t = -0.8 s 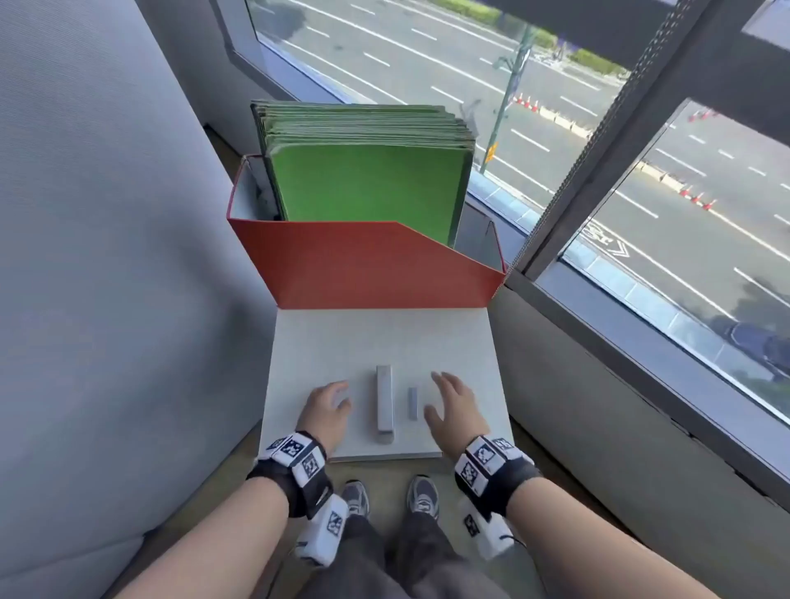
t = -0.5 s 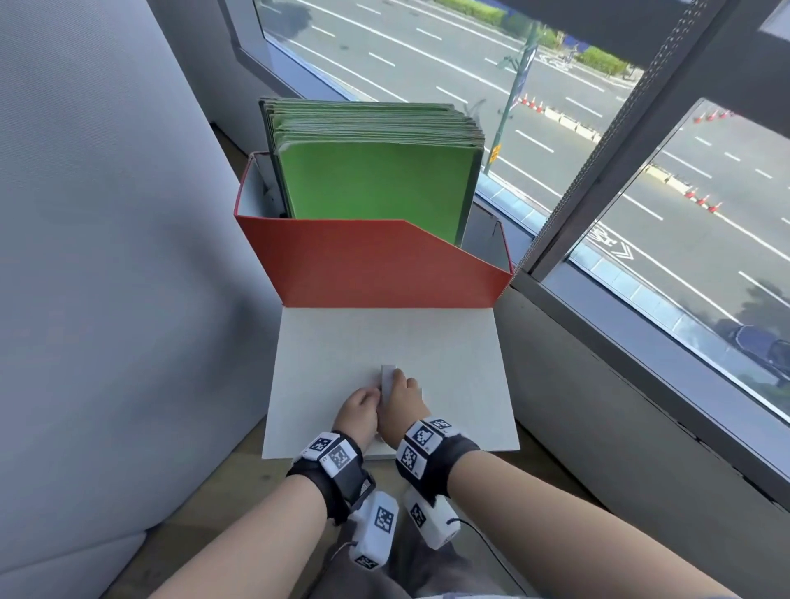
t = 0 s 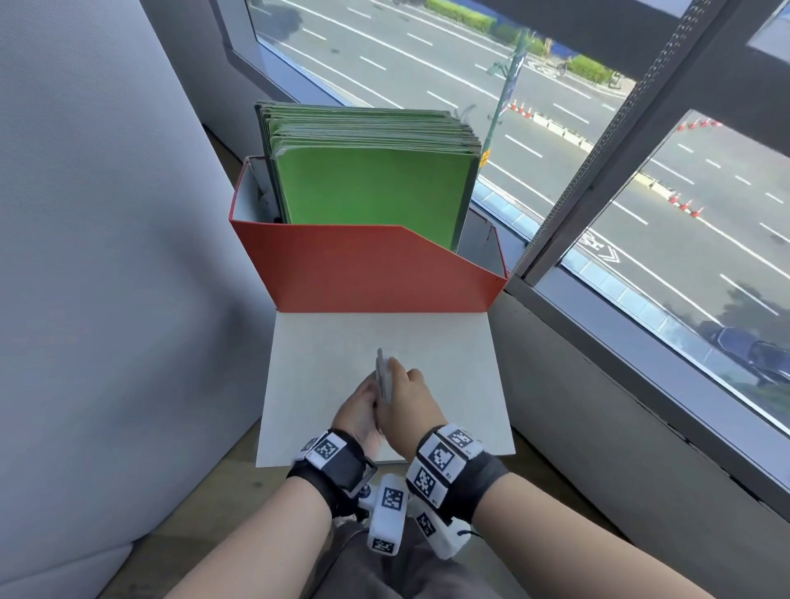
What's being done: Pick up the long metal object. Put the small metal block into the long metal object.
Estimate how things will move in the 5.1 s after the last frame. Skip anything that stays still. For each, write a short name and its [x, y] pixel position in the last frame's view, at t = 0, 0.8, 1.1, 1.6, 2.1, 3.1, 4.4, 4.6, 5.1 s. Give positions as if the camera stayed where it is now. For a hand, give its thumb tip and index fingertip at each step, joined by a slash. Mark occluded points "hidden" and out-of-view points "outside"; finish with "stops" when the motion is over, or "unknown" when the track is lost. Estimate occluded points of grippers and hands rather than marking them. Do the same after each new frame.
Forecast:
long silver stapler: [383, 378] [380, 383] [376, 372] [384, 376] [382, 396] [382, 389] stops
small strip of staples: [414, 408] [414, 408] [414, 408] [414, 408] [415, 405] [418, 400] [383, 378] [382, 377] hidden
left hand: [384, 381]/[396, 372] [382, 385]/[391, 387] [374, 373]/[382, 378] [381, 408]/[394, 391] [375, 425]/[389, 410] [373, 414]/[389, 399] [371, 413]/[390, 400] [371, 414]/[390, 399] [374, 409]/[389, 399]
right hand: [384, 395]/[387, 363] [381, 412]/[379, 407] [373, 398]/[376, 402] [384, 294]/[380, 293] [391, 311]/[388, 325] [419, 407]/[421, 396] [392, 377]/[383, 377] [393, 374]/[382, 377] [389, 385]/[375, 386]

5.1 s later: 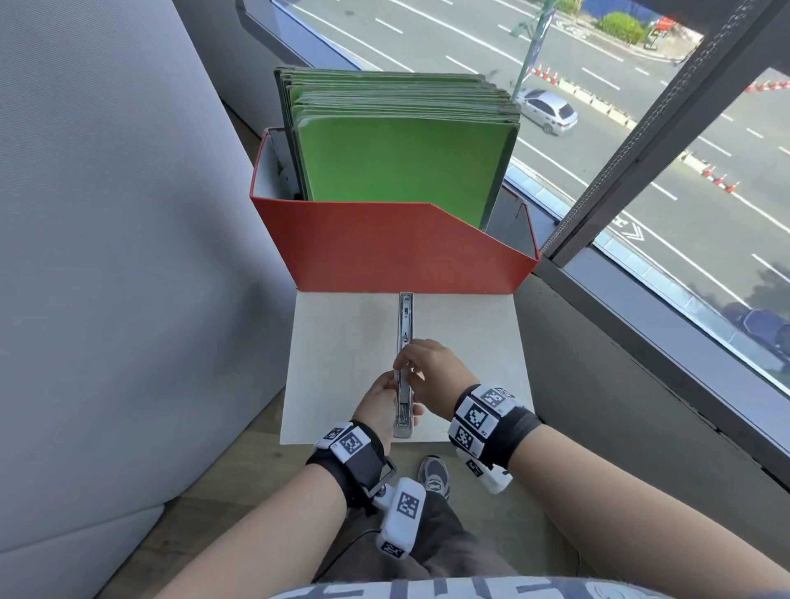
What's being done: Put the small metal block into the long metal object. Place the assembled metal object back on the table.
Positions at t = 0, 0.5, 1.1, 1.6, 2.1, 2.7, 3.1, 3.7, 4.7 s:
long silver stapler: [404, 368] [402, 366] [411, 372] [405, 376] [403, 380] [402, 367] [406, 370] [401, 334] [407, 312]
left hand: [397, 391]/[413, 382] [402, 385]/[415, 375] [398, 395]/[419, 385] [397, 404]/[414, 390] [392, 358]/[418, 373] [409, 352]/[414, 357] [415, 362]/[420, 364] [398, 324]/[380, 317] [386, 304]/[375, 309]
right hand: [412, 369]/[399, 369] [411, 393]/[398, 396] [422, 310]/[430, 303] [412, 307]/[405, 302] [407, 410]/[404, 404] [400, 390]/[401, 395] [404, 398]/[406, 396] [424, 339]/[428, 337] [425, 303]/[431, 309]

